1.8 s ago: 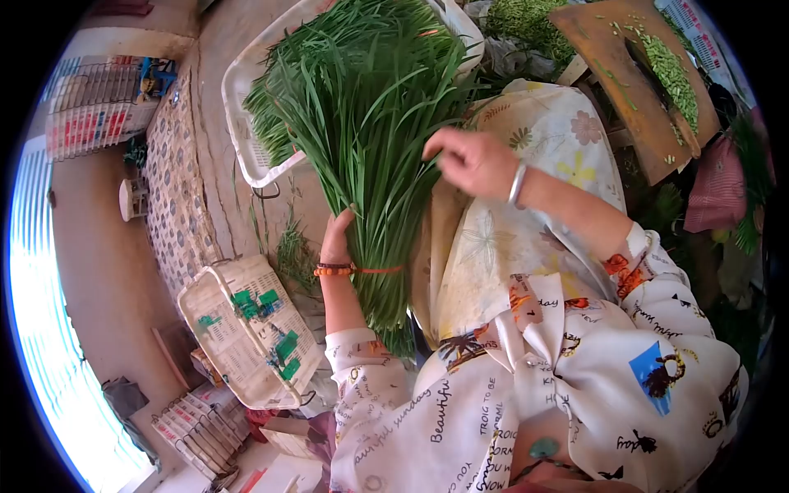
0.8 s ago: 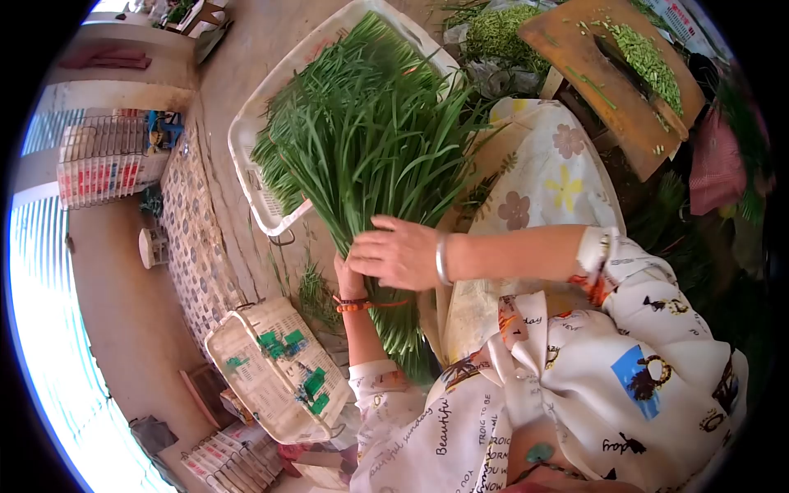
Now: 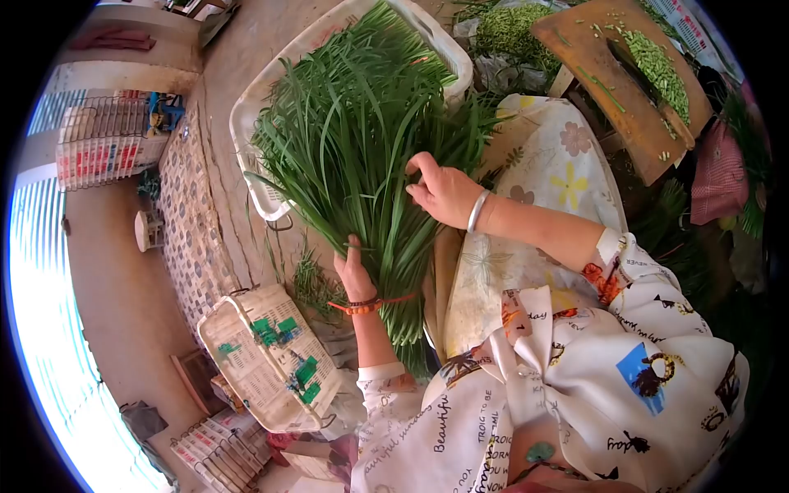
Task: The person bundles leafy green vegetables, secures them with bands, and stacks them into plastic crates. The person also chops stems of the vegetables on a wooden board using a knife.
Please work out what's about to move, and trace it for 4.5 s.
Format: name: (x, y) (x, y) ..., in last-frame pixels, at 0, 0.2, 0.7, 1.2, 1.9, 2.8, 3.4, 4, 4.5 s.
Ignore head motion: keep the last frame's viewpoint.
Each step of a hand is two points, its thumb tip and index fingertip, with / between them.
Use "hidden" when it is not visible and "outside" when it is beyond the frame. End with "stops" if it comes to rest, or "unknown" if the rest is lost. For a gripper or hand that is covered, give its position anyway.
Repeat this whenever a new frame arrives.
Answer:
chive bundle tied with a red band: (380, 210) (381, 208) (386, 209) (386, 186) (388, 181) (343, 128) (487, 70) (295, 266) (352, 337)
left hand: (351, 238)/(352, 229) (354, 237)/(355, 229) (360, 234)/(353, 224) (355, 235)/(359, 225) (359, 191)/(366, 185) (271, 258)/(254, 227) (551, 152)/(433, 76) (238, 340)/(174, 336) (353, 349)/(319, 339)
right hand: (413, 191)/(418, 176) (415, 186)/(426, 173) (451, 120)/(458, 120) (396, 249)/(363, 235) (433, 226)/(397, 218) (393, 192)/(358, 78) (559, 92)/(503, 38) (394, 245)/(343, 215) (523, 105)/(517, 89)

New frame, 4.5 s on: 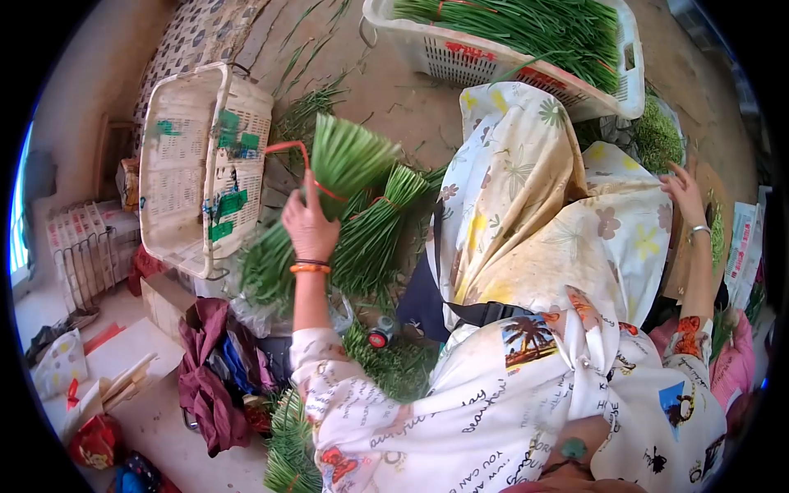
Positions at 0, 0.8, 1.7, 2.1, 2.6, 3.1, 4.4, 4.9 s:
chive bundle tied with a red band: (318, 203) (356, 222) (356, 222) (356, 222) (356, 222) hidden hidden hidden
left hand: (329, 216)/(308, 172) (420, 205)/(400, 195) (407, 176)/(412, 180) (424, 155)/(429, 157) (628, 153)/(627, 146) (604, 207)/(600, 186) (706, 293)/(711, 285) unknown
right hand: (669, 176)/(667, 163) (673, 252)/(672, 244) (668, 288)/(667, 281) (674, 283)/(672, 278) (672, 308)/(671, 303) outside (646, 479)/(660, 483) unknown

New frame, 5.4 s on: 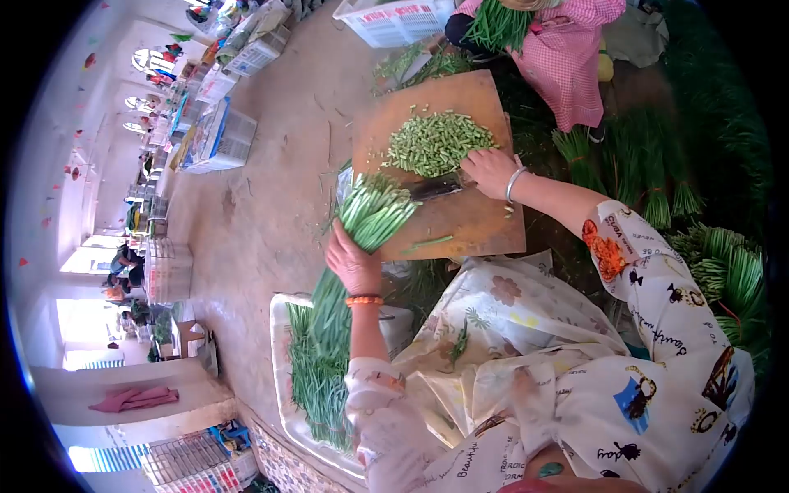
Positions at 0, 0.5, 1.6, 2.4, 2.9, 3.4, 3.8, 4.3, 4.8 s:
chive bundle tied with a red band: (351, 253) (378, 257) (381, 243) (385, 248) (383, 269) (399, 342) (370, 419) (363, 445) (359, 393)
knife with a wooden handle: (441, 186) (479, 176) (449, 206) (438, 192) (432, 185) (443, 186) stops
left hand: (371, 244)/(337, 219) (427, 237)/(397, 203) (426, 219)/(403, 197) (429, 220)/(408, 200) (392, 245)/(357, 216) (433, 467)/(431, 420) (354, 434)/(351, 402) (367, 456)/(365, 435) (392, 412)/(389, 394)
right hand: (478, 180)/(471, 167) (525, 226)/(529, 204) (481, 236)/(488, 223) (445, 218)/(451, 206) (462, 201)/(469, 183) (409, 315)/(399, 338) (378, 413)/(380, 424) (413, 376)/(419, 376) (357, 396)/(345, 389)

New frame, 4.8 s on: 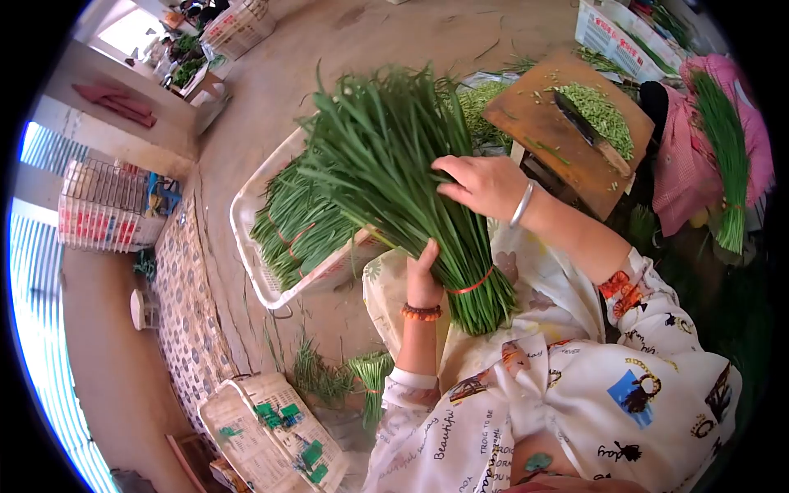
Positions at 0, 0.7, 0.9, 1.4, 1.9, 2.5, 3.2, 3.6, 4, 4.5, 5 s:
chive bundle tied with a red band: (413, 197) (445, 192) (440, 200) (424, 225) (424, 226) (422, 224) (398, 201) (440, 201) (376, 216) (392, 269) (400, 268)
left hand: (432, 242)/(436, 225) (458, 241)/(448, 219) (419, 260)/(438, 227) (418, 247)/(432, 229) (420, 243)/(434, 230) (414, 243)/(427, 229) (403, 211)/(401, 195) (406, 232)/(429, 230) (352, 240)/(359, 232) (365, 296)/(367, 289) (369, 280)/(378, 278)
right hand: (446, 181)/(445, 164) (408, 235)/(419, 221) (406, 251)/(411, 240) (467, 332)/(453, 329) (481, 258)/(469, 242) (455, 332)/(450, 330) (451, 266)/(452, 217) (500, 258)/(460, 255) (457, 269)/(435, 259) (416, 296)/(402, 274) (460, 195)/(443, 184)

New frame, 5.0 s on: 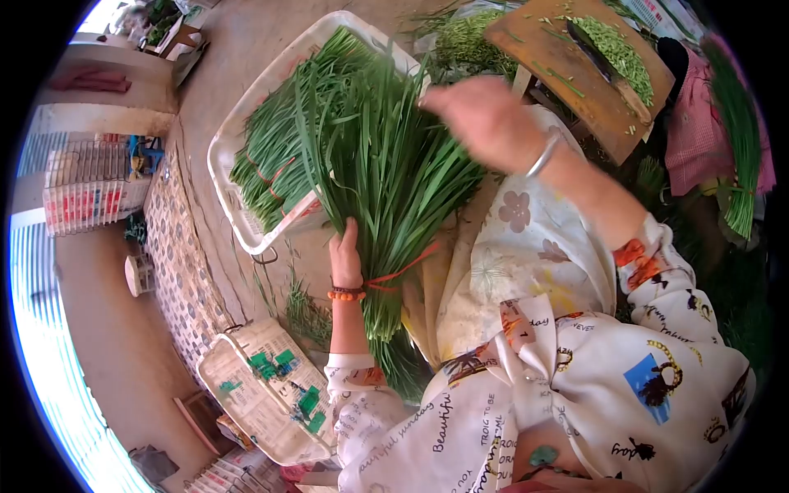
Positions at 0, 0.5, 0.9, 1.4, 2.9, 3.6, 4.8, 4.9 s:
chive bundle tied with a red band: (385, 203) (385, 200) (388, 201) (392, 193) (391, 192) (394, 191) (385, 192) (380, 200)
left hand: (348, 219)/(360, 215) (349, 221)/(358, 215) (353, 219)/(362, 215) (359, 220)/(368, 217) (362, 222)/(366, 220) (372, 225)/(366, 223) (366, 239)/(368, 231) (360, 240)/(364, 231)
right hand: (453, 116)/(430, 102) (429, 172)/(425, 164) (437, 155)/(439, 148) (442, 96)/(433, 90) (466, 124)/(449, 107) (479, 233)/(484, 253) (403, 247)/(378, 224) (408, 260)/(381, 229)

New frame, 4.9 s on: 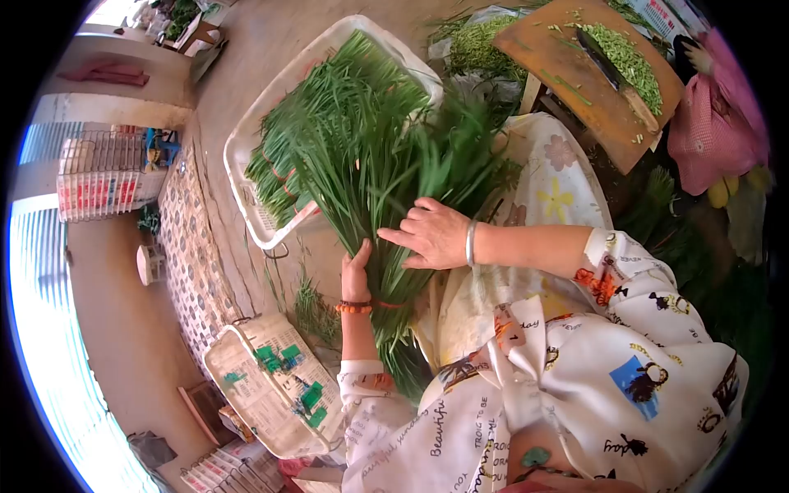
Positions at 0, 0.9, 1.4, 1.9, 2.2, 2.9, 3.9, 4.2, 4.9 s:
chive bundle tied with a red band: (385, 203) (406, 215) (409, 233) (400, 249) (344, 179) (269, 111) (273, 121) (279, 121) (288, 109)
left hand: (365, 241)/(370, 232) (407, 301)/(373, 267) (382, 315)/(355, 280) (320, 315)/(317, 311) (290, 243)/(283, 240) (283, 211)/(283, 217) (282, 214)/(282, 215) stops
right hand: (409, 262)/(384, 231) (399, 303)/(348, 284) (439, 250)/(385, 224) (425, 246)/(379, 233) (378, 161)/(323, 150) (267, 117)/(244, 118) (275, 122)/(267, 119) (252, 145)/(247, 144) (296, 95)/(287, 95)

